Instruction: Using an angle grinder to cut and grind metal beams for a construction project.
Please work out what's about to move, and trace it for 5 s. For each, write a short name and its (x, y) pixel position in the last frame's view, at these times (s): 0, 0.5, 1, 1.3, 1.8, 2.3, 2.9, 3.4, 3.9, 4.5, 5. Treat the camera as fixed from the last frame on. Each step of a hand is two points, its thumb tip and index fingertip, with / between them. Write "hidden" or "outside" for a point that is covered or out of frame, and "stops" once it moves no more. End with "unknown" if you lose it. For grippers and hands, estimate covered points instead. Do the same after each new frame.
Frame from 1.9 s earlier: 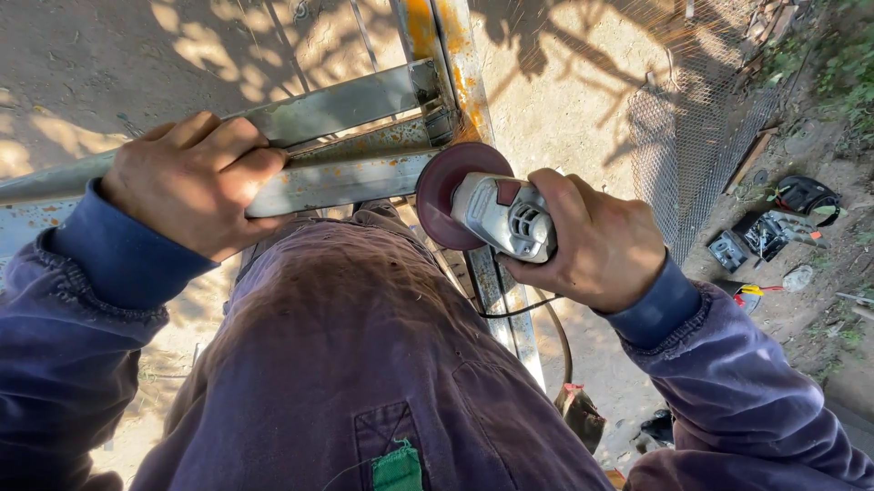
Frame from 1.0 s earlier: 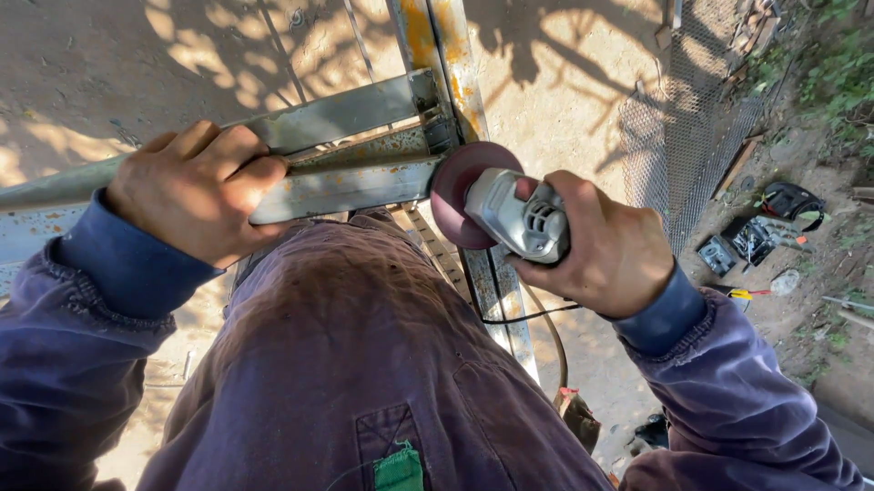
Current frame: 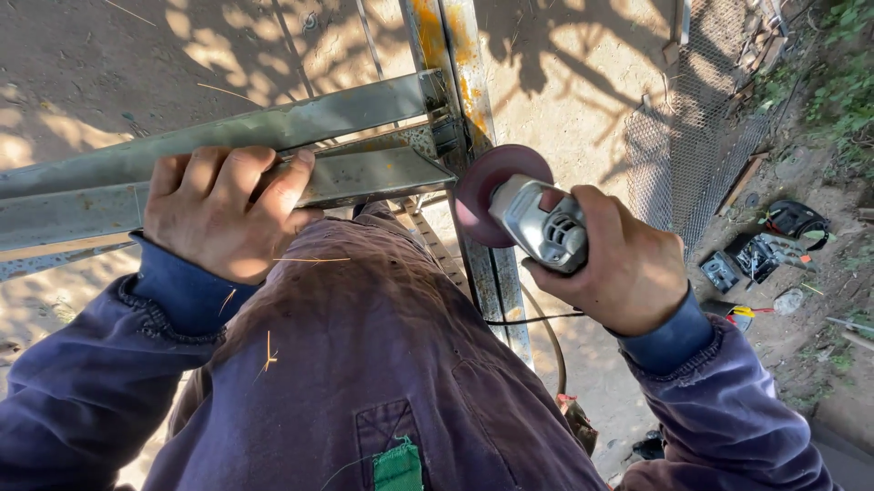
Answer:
angle grinder: (526, 211) (566, 223) (572, 229) (579, 234) (567, 217) (556, 211) (553, 209) (552, 195) (585, 195) (570, 176) (514, 187)
shorter steel tube with mitered ends: (205, 199) (223, 221) (241, 203) (285, 190) (236, 179) (190, 169) (180, 162) (164, 162) (157, 162) (165, 179) (268, 172)
left hand: (323, 198)/(304, 158) (323, 210)/(296, 163) (341, 196)/(307, 155) (388, 188)/(370, 136) (366, 179)/(367, 127) (351, 139)/(357, 131) (354, 141)/(358, 128) (345, 135)/(354, 128) (354, 149)/(357, 127) (347, 150)/(360, 120) (376, 183)/(366, 129)
right hand: (532, 258)/(566, 202) (559, 248)/(579, 194) (578, 226)/(562, 182) (599, 212)/(550, 222) (588, 191)/(540, 210) (577, 183)/(530, 206) (572, 182)/(527, 202) (568, 161)/(526, 187) (597, 180)/(572, 183) (552, 201)/(599, 148) (512, 239)/(552, 168)

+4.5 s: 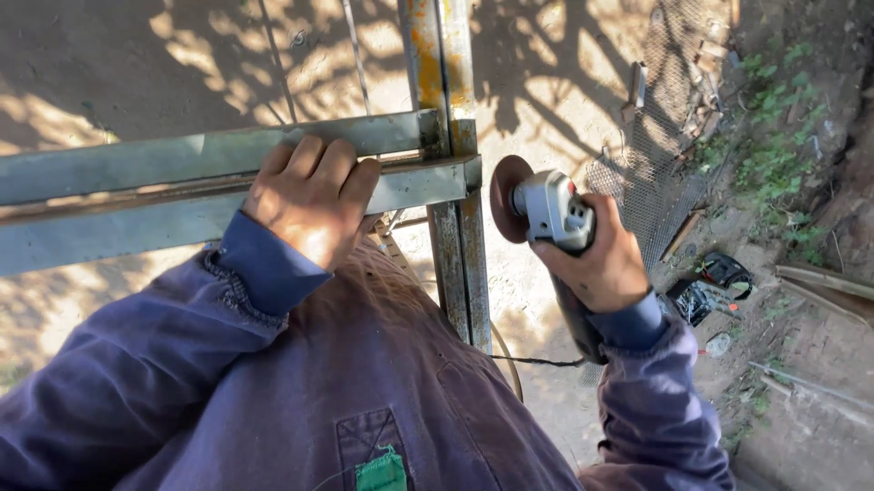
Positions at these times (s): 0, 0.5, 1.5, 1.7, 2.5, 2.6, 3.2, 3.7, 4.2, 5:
angle grinder: (552, 225) (503, 230) (558, 285) (549, 270) outside outside outside hidden outside outside
shorter steel tube with mitered ends: (225, 218) (302, 209) (305, 241) (323, 253) outside outside outside outside hidden hidden
left hand: (355, 184)/(371, 158) (375, 215)/(374, 166) (378, 218)/(379, 160) (375, 219)/(384, 165) outside outside outside unknown
right hand: (535, 246)/(578, 202) (497, 278)/(538, 217) (549, 291)/(564, 234) (542, 270)/(546, 233) outside outside outside unknown

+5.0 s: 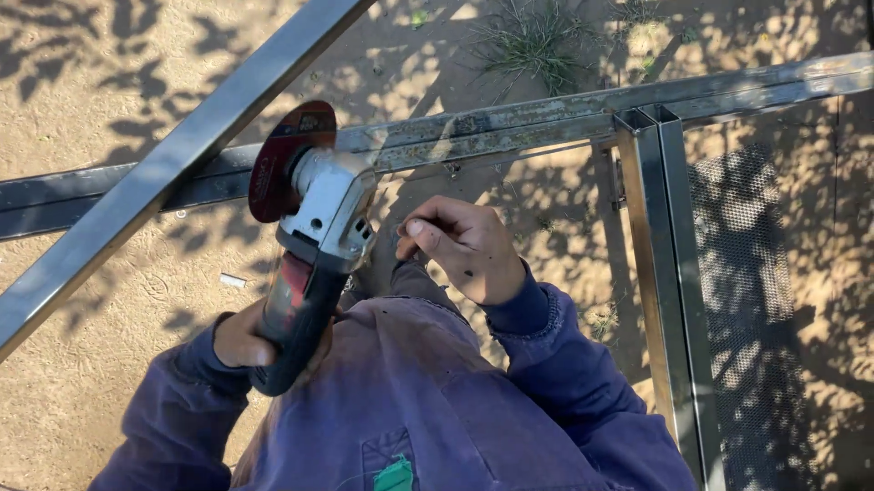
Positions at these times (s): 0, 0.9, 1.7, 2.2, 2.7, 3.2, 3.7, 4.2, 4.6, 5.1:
angle grinder: (311, 245) (420, 121) (424, 121) (424, 121) (424, 121) (424, 121) (424, 121) (424, 124) (527, 321) outside
left hand: (404, 273)/(386, 226) (411, 200)/(372, 163) (468, 183)/(467, 178) (326, 209)/(329, 207) (336, 212)/(337, 202) (283, 256)/(265, 233) (280, 190)/(302, 198) (412, 221)/(390, 200) (442, 377)/(459, 335) outside
right hand: (415, 219)/(398, 239) (459, 172)/(451, 188) (423, 158)/(418, 175) (412, 159)/(412, 177) (418, 159)/(413, 172) (420, 164)/(415, 174) (415, 166)/(411, 174) (456, 280)/(455, 271) (488, 422)/(513, 388) outside

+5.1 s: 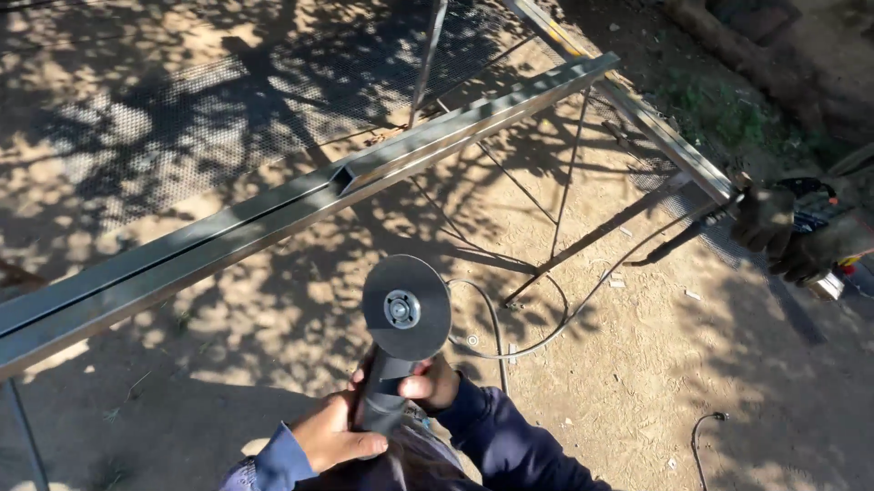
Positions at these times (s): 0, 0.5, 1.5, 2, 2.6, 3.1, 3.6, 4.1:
angle grinder: (396, 348) (599, 220) (537, 112) (392, 245) outside outside (227, 321) (462, 195)
shorter steel tube with mitered ends: (485, 116) (485, 116) (439, 165) outside outside outside outside hidden
left hand: (385, 442)/(388, 379) (509, 247)/(499, 240) (444, 188)/(423, 188) outside outside outside (170, 456)/(147, 438) (324, 203)/(320, 188)
right hand: (401, 396)/(366, 361) (591, 251)/(559, 235) (543, 144)/(511, 139) unknown

